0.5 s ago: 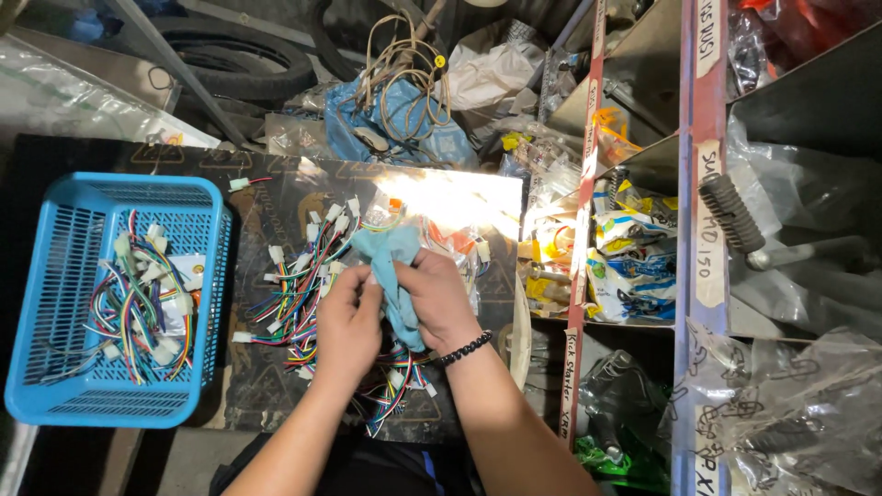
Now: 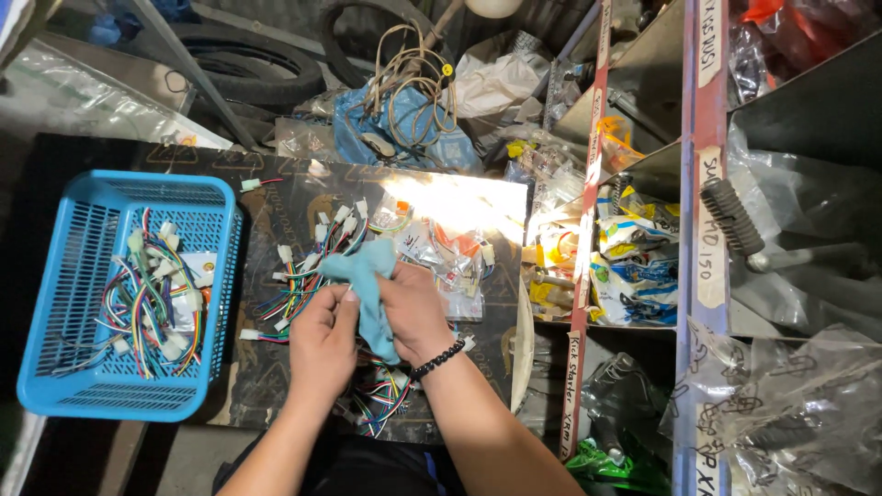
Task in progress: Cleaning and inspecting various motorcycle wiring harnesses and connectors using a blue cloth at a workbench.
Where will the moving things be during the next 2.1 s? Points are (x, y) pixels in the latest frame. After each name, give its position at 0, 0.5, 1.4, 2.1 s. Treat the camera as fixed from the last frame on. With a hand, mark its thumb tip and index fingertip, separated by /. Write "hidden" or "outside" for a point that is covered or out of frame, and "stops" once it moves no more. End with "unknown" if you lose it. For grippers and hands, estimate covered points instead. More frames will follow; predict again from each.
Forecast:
left hand: (352, 300)/(366, 298) (344, 305)/(332, 322) (350, 314)/(357, 316) (355, 310)/(363, 312)
right hand: (351, 272)/(352, 273) (358, 306)/(362, 287) (379, 273)/(385, 278) (341, 281)/(354, 293)

